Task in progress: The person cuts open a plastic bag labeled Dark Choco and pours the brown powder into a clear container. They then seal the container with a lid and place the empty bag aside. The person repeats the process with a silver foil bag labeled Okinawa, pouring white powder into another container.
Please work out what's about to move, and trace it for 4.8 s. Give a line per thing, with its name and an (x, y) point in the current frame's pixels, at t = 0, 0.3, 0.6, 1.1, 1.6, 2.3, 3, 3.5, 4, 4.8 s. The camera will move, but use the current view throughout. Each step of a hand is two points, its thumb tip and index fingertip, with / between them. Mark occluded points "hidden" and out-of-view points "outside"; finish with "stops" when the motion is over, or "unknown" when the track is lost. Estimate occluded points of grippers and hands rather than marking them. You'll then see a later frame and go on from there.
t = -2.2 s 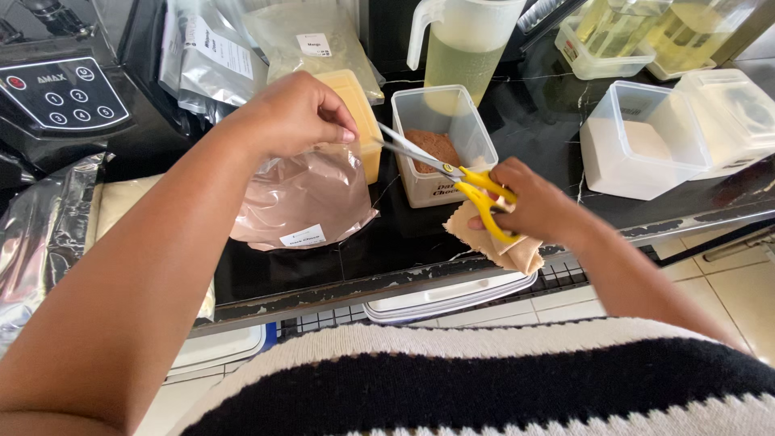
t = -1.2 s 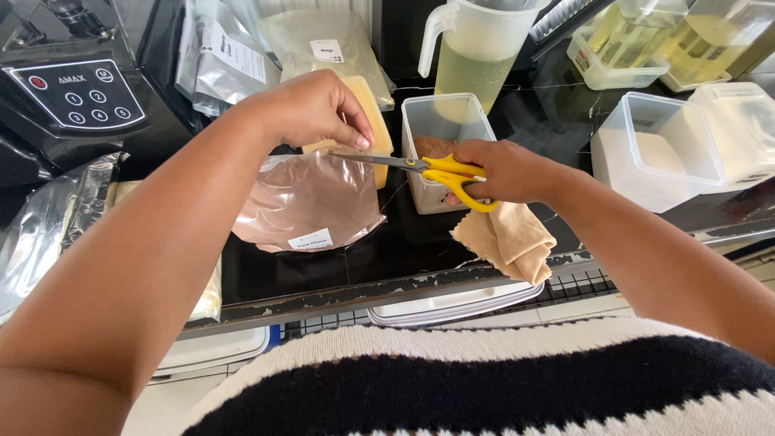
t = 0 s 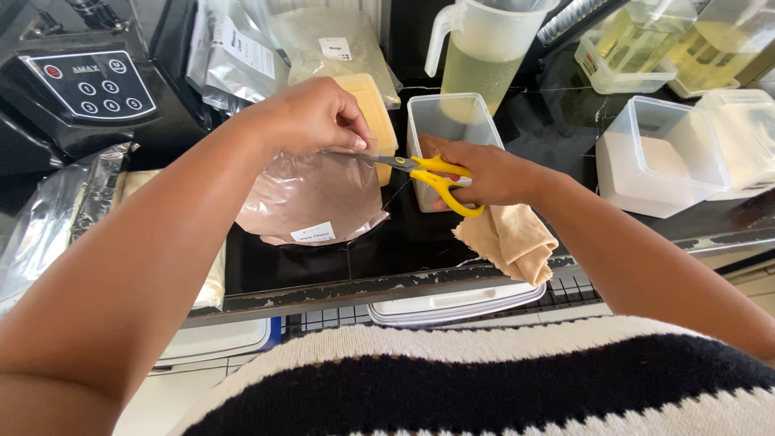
yellow-handled scissors: (409, 165) (403, 165) (389, 158) (361, 151) (357, 156) (354, 156) (406, 229) (405, 242) (402, 250) (402, 250)
Dark Choco plastic bag: (312, 196) (313, 197) (307, 195) (309, 193) (305, 196) (297, 201) (297, 201) (314, 201) (319, 201) (367, 176)
left hand: (362, 148)/(367, 143) (359, 148)/(367, 141) (358, 138)/(367, 130) (361, 128)/(367, 117) (311, 141)/(304, 136) (162, 166)/(160, 159) (189, 175)/(196, 161) (275, 175)/(273, 162) (270, 166)/(275, 169) (324, 83)/(328, 93)
right hand: (448, 198)/(462, 178) (444, 195)/(446, 178) (426, 189)/(432, 169) (401, 185)/(412, 161) (398, 184)/(408, 164) (368, 202)/(399, 189) (405, 272)/(437, 272) (410, 275)/(425, 287) (395, 233)/(405, 222) (404, 210)/(373, 229)

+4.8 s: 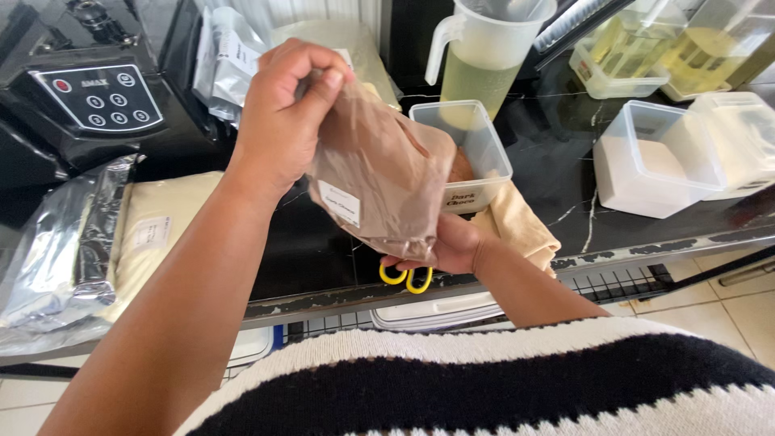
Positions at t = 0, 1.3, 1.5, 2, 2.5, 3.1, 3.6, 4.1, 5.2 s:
Dark Choco plastic bag: (378, 172) (595, 128) (578, 136) (548, 122) (520, 110) (521, 98) (522, 112) (521, 117) (524, 134)
clear Dark Choco container: (467, 155) (457, 156) (457, 163) (453, 180) stops
left hand: (344, 76)/(347, 86) (454, 173)/(433, 148) (454, 176)/(434, 147) (456, 108)/(449, 83) (448, 114)/(452, 107) (441, 95)/(445, 90) (436, 101)/(441, 92) (437, 56)/(439, 64) (415, 88)/(417, 91)
right hand: (414, 204)/(384, 223) (673, 157)/(621, 137) (648, 149)/(633, 130) (614, 119)/(621, 100) (585, 97)/(611, 56) (576, 86)/(616, 56) (615, 74)/(619, 55) (650, 63)/(648, 57) (582, 200)/(595, 137)

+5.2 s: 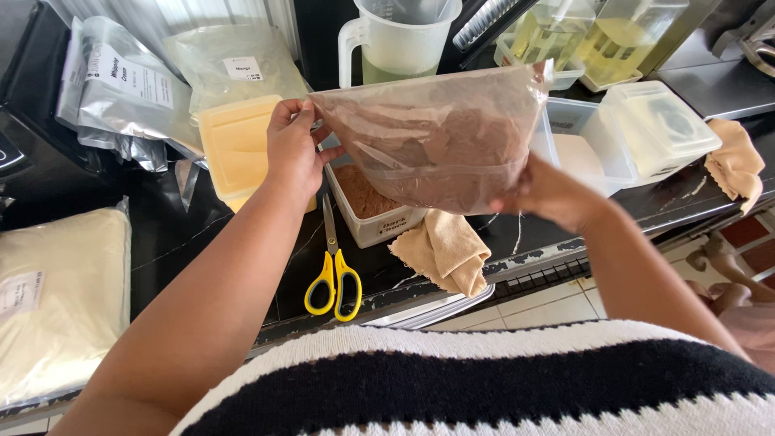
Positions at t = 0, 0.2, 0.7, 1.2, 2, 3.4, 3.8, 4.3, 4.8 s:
Dark Choco plastic bag: (436, 139) (433, 142) (430, 86) (415, 73) (397, 66) (416, 84) (413, 79) (419, 73) (410, 74)
left hand: (309, 104)/(313, 107) (314, 116)/(319, 112) (313, 101)/(311, 87) (339, 143)/(307, 82) (345, 110)/(322, 91) (371, 125)/(347, 86) (323, 144)/(314, 108) (294, 189)/(302, 161) (351, 115)/(335, 71)
right hand: (486, 208)/(496, 141) (478, 204)/(486, 171) (501, 117)/(504, 89) (487, 71)/(475, 56) (498, 65)/(462, 61) (486, 68)/(447, 67) (499, 76)/(449, 76) (498, 80)/(452, 73) (441, 115)/(432, 75)

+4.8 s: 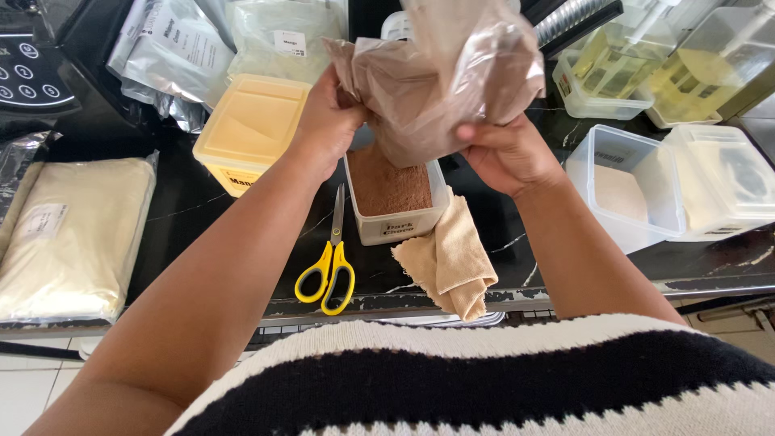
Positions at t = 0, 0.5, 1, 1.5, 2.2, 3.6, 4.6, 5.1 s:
Dark Choco plastic bag: (438, 79) (443, 73) (442, 70) (435, 67) (424, 72) (434, 61) (466, 60) (513, 82)
left hand: (371, 112)/(362, 64) (378, 118)/(359, 71) (408, 122)/(383, 75) (401, 101)/(395, 83) (367, 121)/(359, 95) (363, 98)/(363, 81) (356, 75)/(354, 53) (396, 88)/(397, 37)
right hand: (461, 128)/(462, 83) (500, 81)/(495, 60) (488, 99)/(472, 68) (516, 55)/(474, 50) (459, 141)/(443, 99) (475, 99)/(467, 74) (490, 84)/(486, 65) (523, 134)/(506, 124)

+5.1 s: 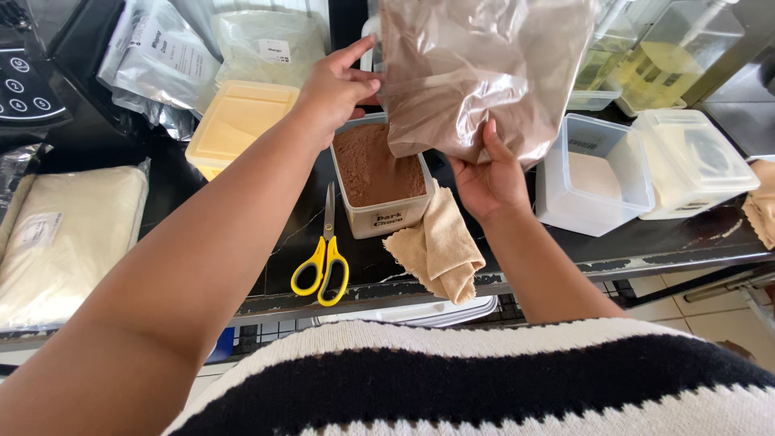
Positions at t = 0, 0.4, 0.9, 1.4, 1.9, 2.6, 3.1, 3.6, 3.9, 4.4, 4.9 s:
Dark Choco plastic bag: (482, 75) (482, 119) (463, 134) (474, 141) (498, 134) (501, 178) (426, 166) (325, 150) (222, 182) (172, 169) (208, 165)
left hand: (373, 87)/(371, 39) (401, 99)/(409, 56) (418, 106)/(434, 90) (445, 78)/(449, 76) (499, 52)/(500, 51) (526, 97)/(527, 86) (476, 244)/(477, 250) (316, 288)/(354, 278) (257, 287)/(261, 261) (226, 261)/(199, 243) (272, 262)/(282, 265)
right hand: (495, 123)/(479, 116) (502, 156)/(482, 148) (510, 170)/(473, 167) (517, 184)/(478, 171) (558, 188)/(514, 173) (540, 141)/(557, 128) unknown

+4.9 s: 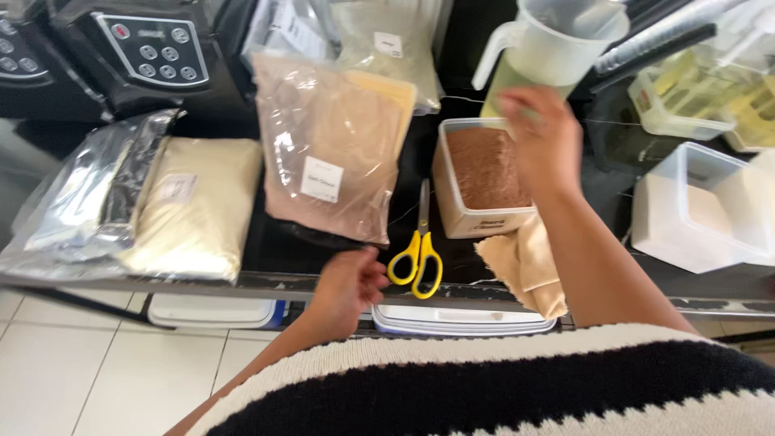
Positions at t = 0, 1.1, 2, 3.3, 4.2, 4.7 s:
Dark Choco plastic bag: (329, 151) (329, 151) (329, 151) (329, 151) (315, 150) (302, 169)
clear Dark Choco container: (484, 177) (495, 190) (491, 180) (485, 183) stops
beige cloth: (524, 268) (524, 268) (524, 268) (568, 237) (572, 254) (572, 254)
left hand: (367, 250)/(371, 255) (472, 194)/(463, 174) (469, 188)/(457, 174) (445, 208)/(443, 197) (271, 121)/(272, 120) (262, 124)/(262, 112)
right hand: (504, 110)/(504, 103) (541, 201)/(534, 187) (551, 186)/(532, 187) (555, 248)/(560, 219) (498, 263)/(495, 252) (455, 269)/(451, 262)

